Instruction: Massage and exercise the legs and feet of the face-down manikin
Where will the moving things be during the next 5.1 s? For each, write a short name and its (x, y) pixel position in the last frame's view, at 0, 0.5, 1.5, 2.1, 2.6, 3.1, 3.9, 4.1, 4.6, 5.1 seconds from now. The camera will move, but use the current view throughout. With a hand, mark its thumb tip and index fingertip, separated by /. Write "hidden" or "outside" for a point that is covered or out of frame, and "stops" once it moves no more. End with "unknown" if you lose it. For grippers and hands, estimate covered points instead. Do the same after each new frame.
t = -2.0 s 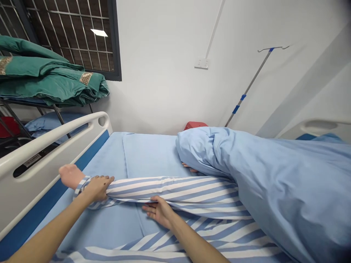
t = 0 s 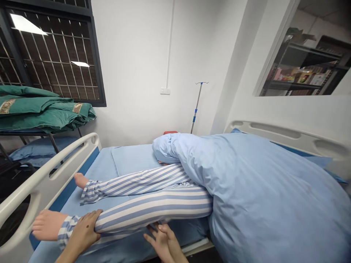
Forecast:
manikin leg in striped pajamas: (151, 207) (158, 195) (144, 216) (160, 199) (155, 203) (146, 216) (156, 204) (156, 202) (149, 211) (148, 217)
left hand: (94, 232)/(104, 212) (121, 227)/(124, 211) (81, 234)/(97, 211) (117, 227)/(120, 210) (104, 221)/(113, 204) (82, 234)/(97, 212) (114, 228)/(118, 211) (112, 229)/(118, 211) (85, 228)/(97, 211) (81, 234)/(95, 216)
right hand: (161, 226)/(161, 225) (170, 215)/(169, 210) (159, 227)/(157, 226) (169, 211)/(167, 210) (167, 214)/(165, 212) unknown

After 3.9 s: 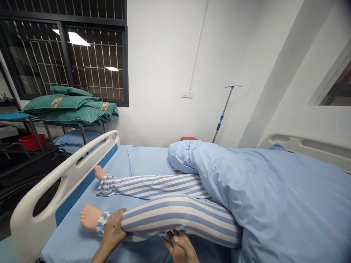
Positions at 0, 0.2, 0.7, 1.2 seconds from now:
manikin leg in striped pajamas: (167, 214) (167, 212) (159, 221) (156, 226)
left hand: (122, 227)/(128, 211) (121, 227)/(127, 210) (97, 220)/(110, 206) (93, 223)/(107, 209)
right hand: (177, 234)/(176, 227) (176, 234)/(176, 228) (166, 237)/(167, 237) (157, 236)/(157, 237)

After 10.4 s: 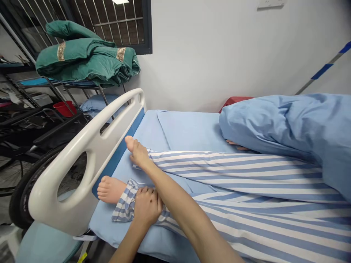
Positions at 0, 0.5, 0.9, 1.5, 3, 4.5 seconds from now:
manikin leg in striped pajamas: (219, 223) (226, 227) (233, 229) (228, 227) (223, 211) (218, 224)
left hand: (158, 195)/(157, 199) (157, 194)/(156, 198) (157, 193)/(156, 197) (157, 193)/(156, 197) (98, 183)/(105, 176) unknown
right hand: (131, 156)/(134, 141) (139, 162)/(142, 149) (142, 169)/(143, 153) (145, 172)/(144, 156) unknown

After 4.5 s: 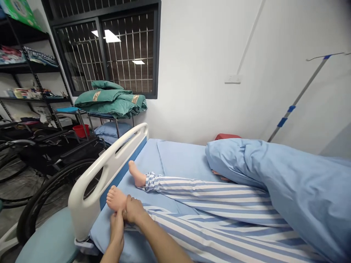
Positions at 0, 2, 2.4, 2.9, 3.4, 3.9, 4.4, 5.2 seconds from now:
manikin leg in striped pajamas: (195, 235) (192, 230) (192, 229) (192, 222) stops
right hand: (123, 213)/(128, 199) (131, 211)/(132, 201) (130, 205)/(129, 197) (136, 184)/(140, 169) (136, 185)/(141, 169) (136, 189)/(140, 170) (135, 188)/(140, 169) (137, 193)/(139, 170)

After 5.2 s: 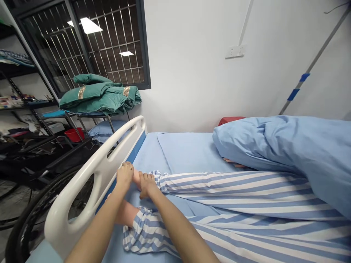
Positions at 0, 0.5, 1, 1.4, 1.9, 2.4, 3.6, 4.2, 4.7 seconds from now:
manikin leg in striped pajamas: (214, 237) (214, 237) (214, 237) (221, 253) (222, 257) (221, 254) (220, 260) (223, 256) (220, 256)
left hand: (128, 166)/(127, 165) (132, 164)/(133, 166) (128, 167)/(126, 167) (113, 197)/(113, 196) (109, 200)/(112, 202) (118, 195)/(118, 197) (109, 202)/(111, 203) (120, 197)/(115, 200) (119, 197)/(117, 196)
right hand: (140, 199)/(139, 171) (139, 198)/(140, 171) (137, 195)/(139, 172) (123, 216)/(127, 198) (127, 246)/(129, 216) (128, 243)/(130, 214) stops

